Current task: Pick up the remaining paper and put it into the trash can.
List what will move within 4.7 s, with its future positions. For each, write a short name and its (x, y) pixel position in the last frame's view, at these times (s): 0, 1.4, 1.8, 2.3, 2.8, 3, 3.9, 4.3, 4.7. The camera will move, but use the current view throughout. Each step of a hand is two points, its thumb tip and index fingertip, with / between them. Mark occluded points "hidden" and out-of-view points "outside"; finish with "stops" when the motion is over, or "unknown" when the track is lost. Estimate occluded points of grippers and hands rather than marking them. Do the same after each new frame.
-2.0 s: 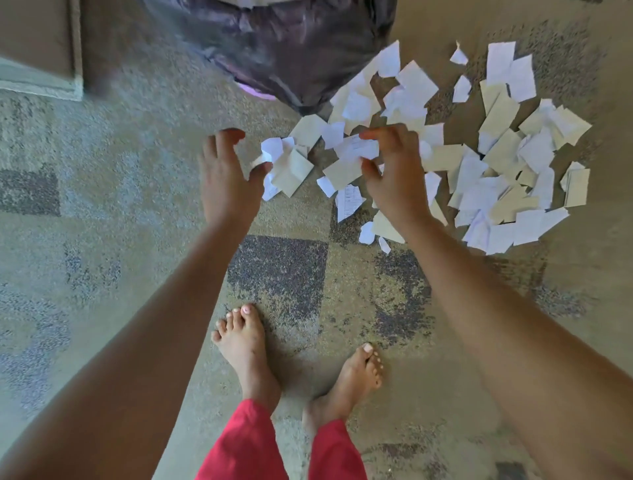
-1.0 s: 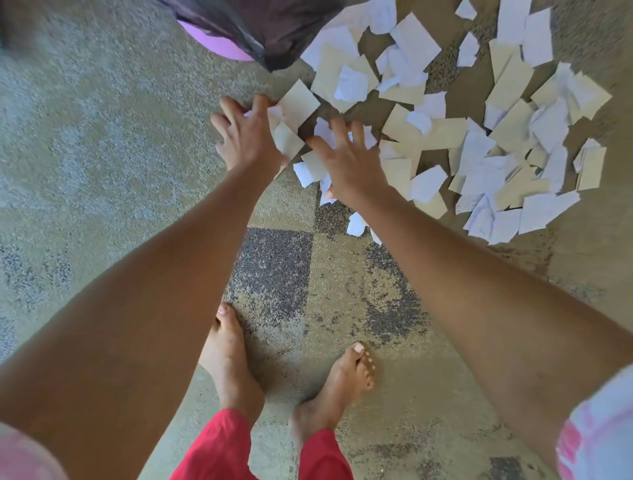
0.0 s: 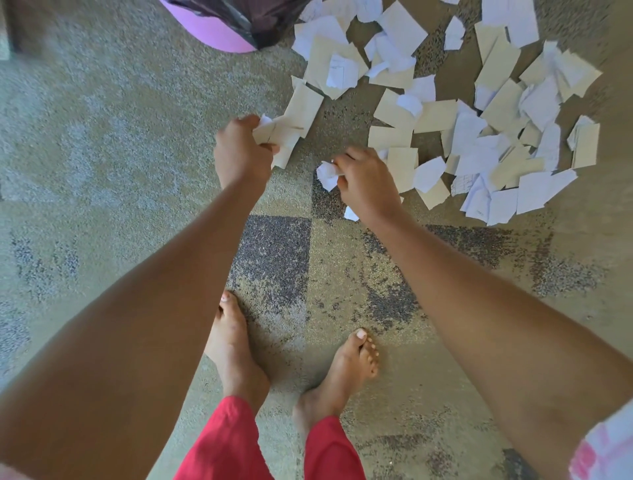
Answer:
handful of white and cream paper scraps: (281, 133) outside outside outside outside outside hidden hidden hidden
small handful of white paper scraps: (331, 174) outside outside outside outside outside hidden hidden hidden
large handful of white and cream paper scraps: (492, 163) (492, 163) (492, 163) (492, 163) (492, 163) (492, 163) (492, 163) (474, 157) (457, 150)

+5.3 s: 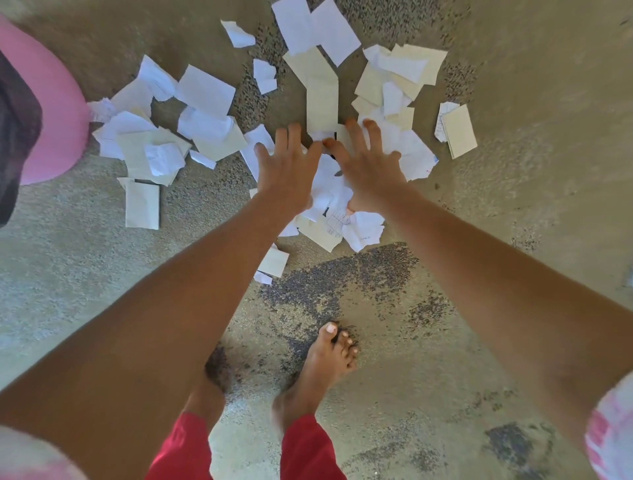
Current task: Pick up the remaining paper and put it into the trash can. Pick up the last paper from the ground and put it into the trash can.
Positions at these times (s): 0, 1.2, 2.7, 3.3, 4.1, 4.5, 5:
large handful of white and cream paper scraps: (331, 178) (333, 201) outside outside outside stops
left hand: (303, 196)/(307, 152) (271, 190)/(282, 182) unknown
right hand: (353, 208)/(333, 137) (394, 207)/(374, 191) unknown

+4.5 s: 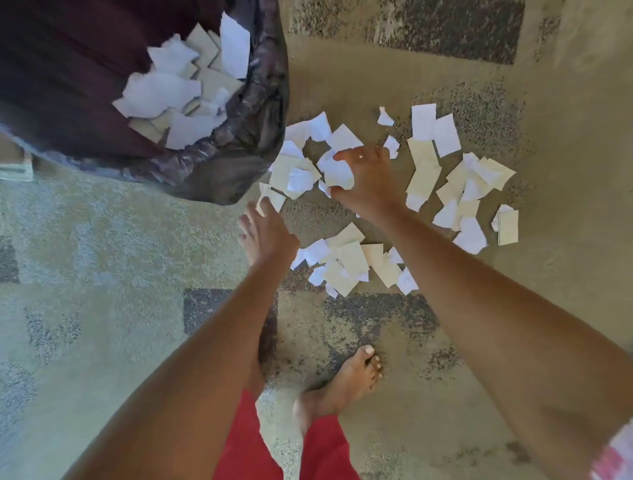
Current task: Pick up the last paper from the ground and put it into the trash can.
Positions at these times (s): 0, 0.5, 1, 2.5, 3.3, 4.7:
stack of white and cream paper scraps: (312, 163) (304, 161) (336, 199) (380, 202) (376, 210) (357, 211)
left hand: (288, 239)/(266, 201) (287, 217)/(264, 162) (296, 220)/(304, 172) (350, 214)/(331, 180) (356, 220)/(345, 190) (335, 214)/(338, 208)
right hand: (329, 187)/(337, 157) (299, 184)/(284, 136) (342, 223)/(327, 185) (424, 173)/(463, 167) (384, 205)/(430, 187) (382, 226)/(378, 217)

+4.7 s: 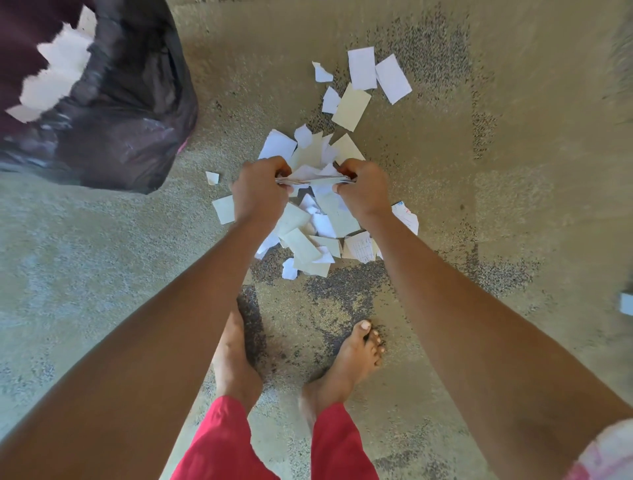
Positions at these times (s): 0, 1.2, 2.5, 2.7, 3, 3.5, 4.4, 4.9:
stack of white and cream paper scraps: (316, 182) outside (62, 64) (62, 64) (62, 64) hidden hidden hidden
bunch of white and cream paper scraps: (321, 242) (321, 242) (321, 242) (321, 242) (321, 242) (326, 234) (319, 221) (320, 223)
left hand: (287, 186)/(288, 179) outside outside (241, 94)/(237, 82) (301, 213)/(287, 183) (311, 252)/(281, 199) (307, 239)/(284, 205) (306, 236)/(302, 213)
right hand: (340, 187)/(333, 179) outside outside (283, 76)/(291, 39) (358, 192)/(367, 168) (372, 227)/(409, 205) (324, 220)/(382, 192) (316, 235)/(344, 195)

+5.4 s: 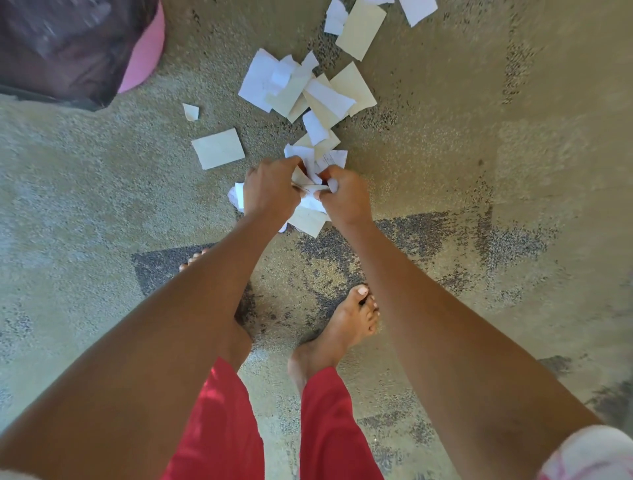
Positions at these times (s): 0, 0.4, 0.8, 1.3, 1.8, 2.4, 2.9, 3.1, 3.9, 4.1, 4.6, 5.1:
bunch of white and cream paper scraps: (313, 181) (310, 169) (285, 117) outside outside outside stops
small bunch of paper scraps: (236, 196) (236, 196) (236, 196) (236, 196) (236, 196) (236, 196) (236, 196) (236, 196) (236, 196) (252, 192) (245, 195) (225, 153)
loose bunch of white and cream paper scraps: (305, 89) (305, 89) (305, 89) (305, 89) (305, 89) (305, 89) (305, 89) (305, 89) (305, 89) (305, 89) (305, 89) (288, 82)
left hand: (296, 190)/(298, 175) (281, 173)/(280, 157) (240, 128)/(222, 111) unknown
right hand: (318, 195)/(317, 183) (323, 176)/(326, 170) (284, 126)/(287, 118) outside unknown

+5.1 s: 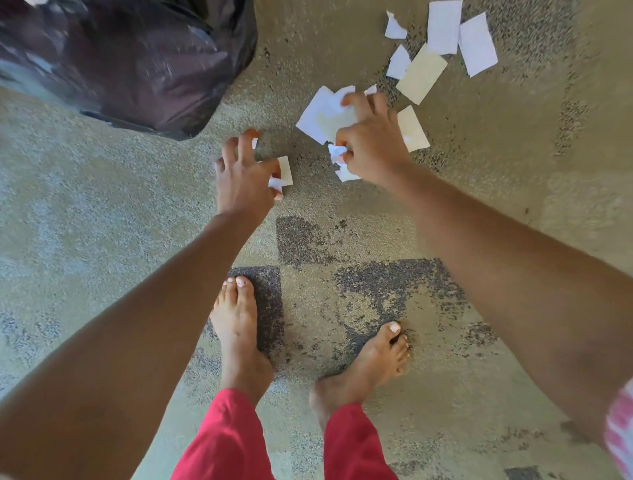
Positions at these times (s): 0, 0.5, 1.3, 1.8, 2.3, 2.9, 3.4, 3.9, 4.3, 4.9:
small bunch of paper scraps: (277, 181) (282, 180) (362, 189) (366, 189) (352, 171) (340, 119) outside outside outside outside
loose bunch of white and cream paper scraps: (351, 121) (346, 135) (410, 133) (397, 149) (401, 153) (413, 89) outside outside outside outside
left hand: (274, 197)/(268, 173) (277, 192)/(267, 167) (361, 186)/(359, 175) (353, 179)/(359, 174) (348, 171)/(352, 166) (338, 109)/(342, 109) outside outside outside outside
right hand: (351, 152)/(347, 147) (354, 152)/(334, 132) (400, 143)/(409, 114) (410, 156)/(396, 129) (409, 143)/(405, 128) (414, 72)/(421, 48) outside unknown

